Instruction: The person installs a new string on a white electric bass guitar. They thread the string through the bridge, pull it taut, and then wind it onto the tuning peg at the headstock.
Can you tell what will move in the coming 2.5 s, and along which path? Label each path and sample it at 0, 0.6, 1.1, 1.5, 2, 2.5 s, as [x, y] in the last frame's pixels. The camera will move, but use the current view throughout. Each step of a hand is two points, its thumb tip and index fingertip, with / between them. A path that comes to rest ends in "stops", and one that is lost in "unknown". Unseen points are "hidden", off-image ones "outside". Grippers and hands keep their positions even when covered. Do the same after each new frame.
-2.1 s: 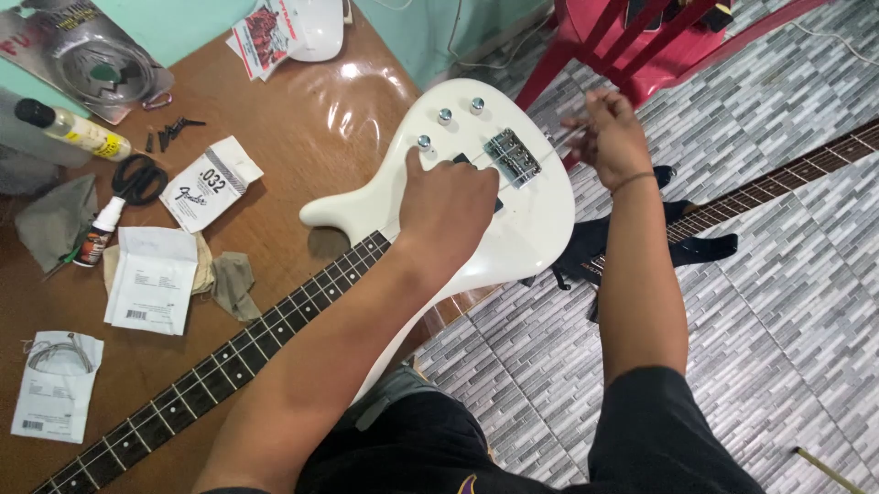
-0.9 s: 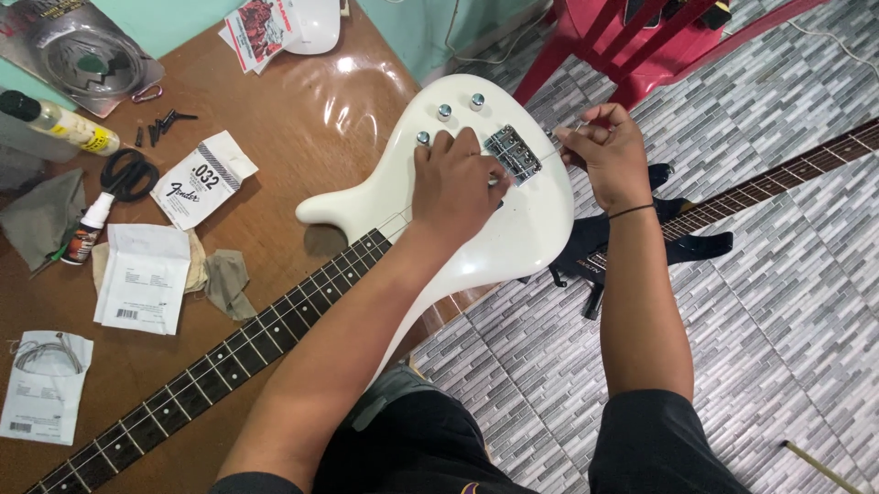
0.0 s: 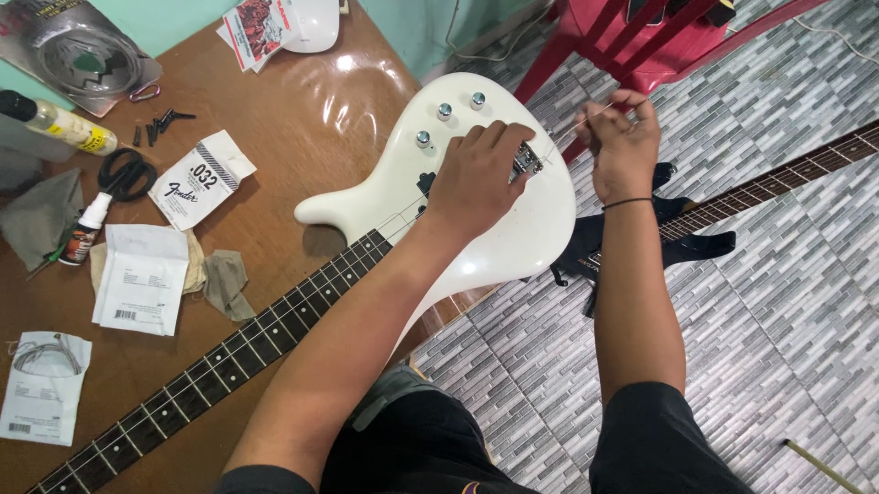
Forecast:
thin silver bass string: [574, 125] [539, 132] [502, 144] [534, 155] [535, 121] [535, 115]
left hand: [523, 171]/[527, 141] [529, 192]/[527, 171] [524, 149]/[515, 161] [531, 143]/[517, 156] [545, 138]/[537, 150] [541, 139]/[540, 142]
right hand: [595, 111]/[614, 96] [538, 110]/[564, 94] [548, 161]/[552, 129] [548, 170]/[550, 158] [542, 172]/[556, 165] [547, 169]/[569, 146]

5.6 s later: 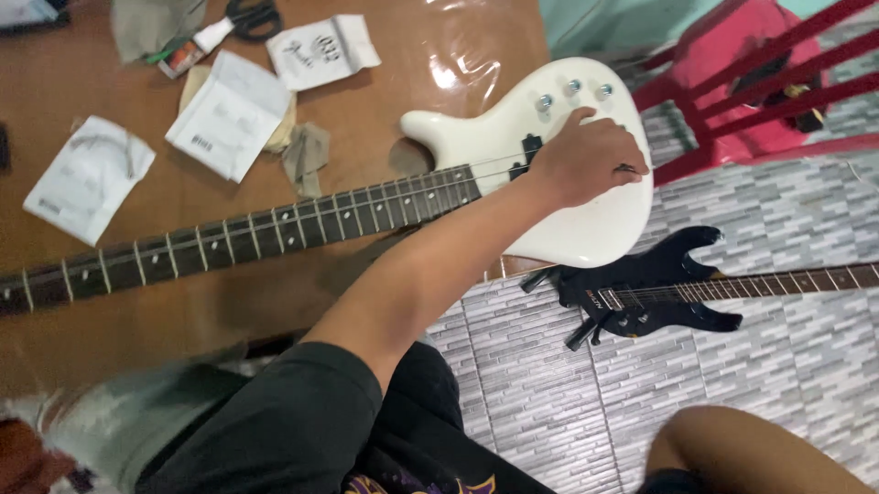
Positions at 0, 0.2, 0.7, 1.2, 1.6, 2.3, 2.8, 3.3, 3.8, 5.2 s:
thin silver bass string: hidden hidden [660, 173] [661, 159] [651, 158] [642, 160] [638, 159] [657, 151] [660, 151] hidden
left hand: [640, 175]/[637, 177] [645, 182]/[642, 184] [644, 170]/[638, 177] [642, 157]/[657, 153] [617, 157]/[625, 147] [610, 168]/[616, 147] [609, 168]/[616, 147] [615, 173]/[619, 154] [621, 165]/[618, 159] [619, 178]/[622, 164]

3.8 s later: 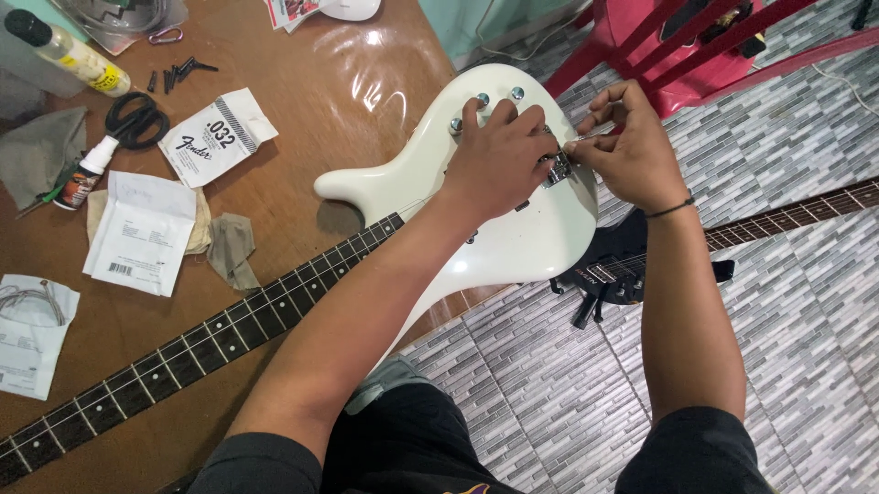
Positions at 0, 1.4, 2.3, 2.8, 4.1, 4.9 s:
thin silver bass string: [584, 137] hidden hidden hidden [604, 240] [789, 325]
left hand: [550, 160]/[546, 154] [550, 175]/[549, 160] [612, 281]/[614, 279] [548, 268]/[546, 266] [609, 273]/[629, 259] [718, 345]/[715, 312]
right hand: [570, 144]/[595, 112] [583, 219]/[577, 226] [551, 271]/[550, 270] [508, 285]/[508, 280] [616, 273]/[608, 268] [873, 387]/outside

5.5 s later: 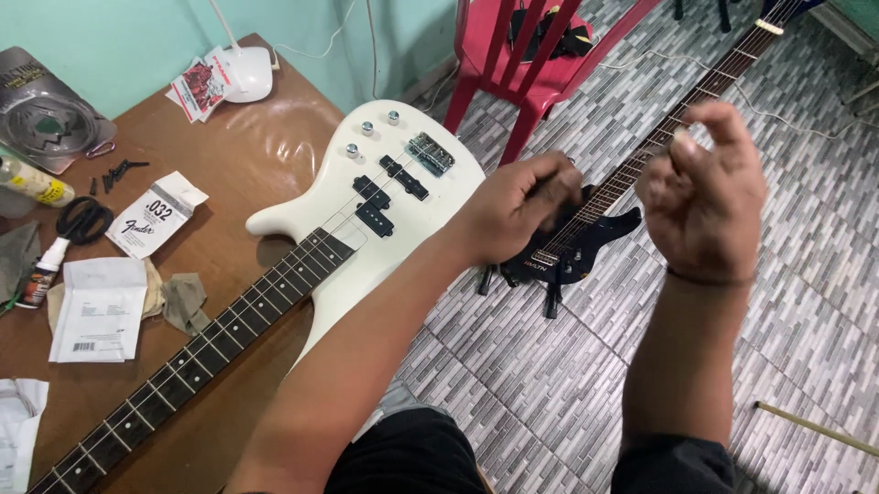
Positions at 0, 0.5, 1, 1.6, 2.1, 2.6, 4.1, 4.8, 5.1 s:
thin silver bass string: [625, 148] [566, 140] [519, 133] [539, 97] [501, 92] [495, 86] [459, 98] [447, 126] [447, 125]
left hand: [572, 175]/[574, 200] [481, 109]/[501, 138] [497, 151]/[515, 176] [489, 153]/[501, 184] [471, 133]/[486, 165] [452, 123]/[472, 158] [433, 114]/[442, 132] [434, 125]/[445, 134] [426, 127]/[446, 133]
right hand: [682, 142]/[688, 123] [627, 130]/[552, 104] [542, 92]/[527, 125] [585, 60]/[553, 79] [528, 57]/[502, 64] [523, 63]/[495, 74] [450, 90]/[455, 99] [450, 127]/[456, 116] [446, 131]/[440, 119]

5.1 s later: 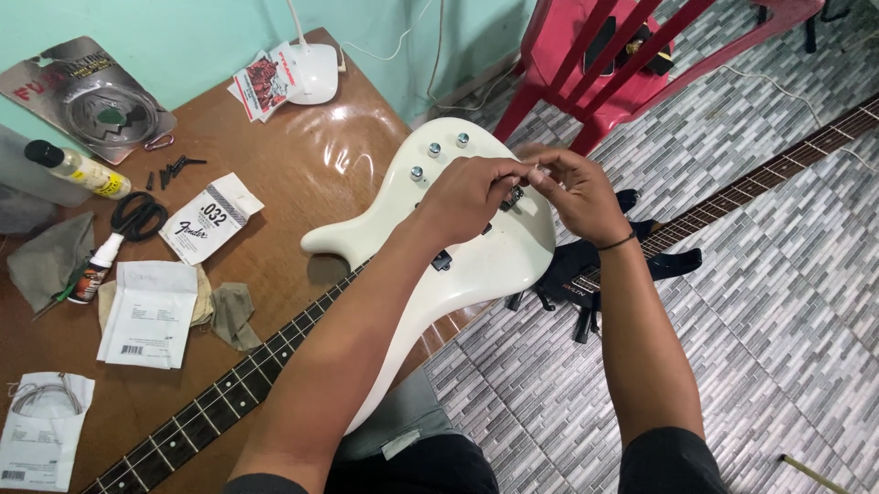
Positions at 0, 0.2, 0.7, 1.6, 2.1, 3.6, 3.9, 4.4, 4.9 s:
thin silver bass string: [533, 169] [531, 162] [521, 156] [502, 112] [507, 167] [510, 180] [512, 177] [532, 167] [524, 165]
left hand: [512, 173]/[531, 179] [508, 166]/[528, 170] [507, 163]/[505, 163] [495, 115]/[488, 118] [483, 178]/[488, 168] [489, 196]/[495, 179] [498, 191]/[499, 180] [509, 176]/[508, 180] [506, 179]/[502, 182]
right hand: [528, 173]/[523, 159] [527, 161]/[524, 154] [519, 163]/[519, 163] [508, 112]/[506, 116] [532, 164]/[527, 157] [517, 176]/[514, 178] [518, 173]/[514, 179] [522, 174]/[512, 178] [518, 172]/[516, 161]

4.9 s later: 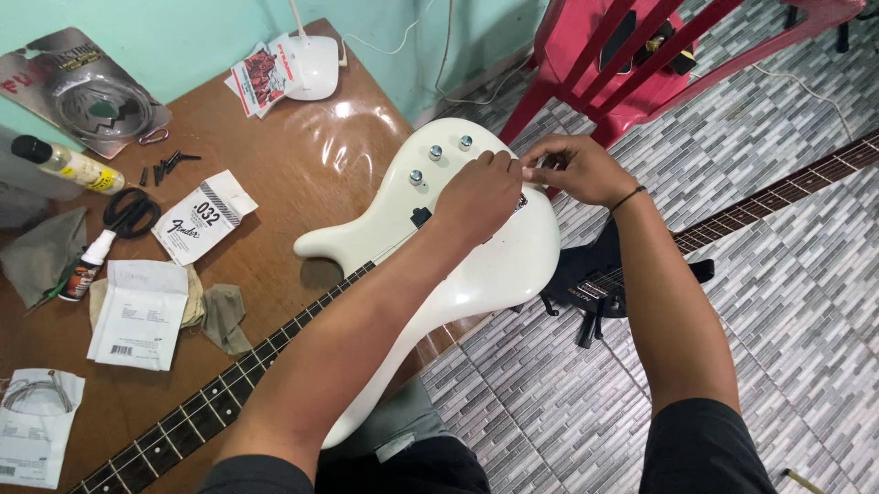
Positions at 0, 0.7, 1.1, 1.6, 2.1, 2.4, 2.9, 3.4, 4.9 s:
thin silver bass string: [529, 170] [527, 176] [528, 176] [515, 183] [504, 190] [504, 191] [503, 194] [385, 268] outside
left hand: [509, 184]/[506, 187] [519, 185]/[502, 192] [516, 186]/[501, 195] [500, 175]/[489, 186] [470, 160]/[469, 175] [482, 165]/[486, 175] [453, 163]/[455, 167] [162, 252]/[156, 232] outside
right hand: [523, 177]/[521, 165] [522, 179]/[524, 171] [518, 180]/[524, 177] [528, 183]/[520, 174] [527, 190]/[521, 176] [520, 189]/[515, 178] [537, 185]/[529, 172] [499, 206]/[491, 195] outside

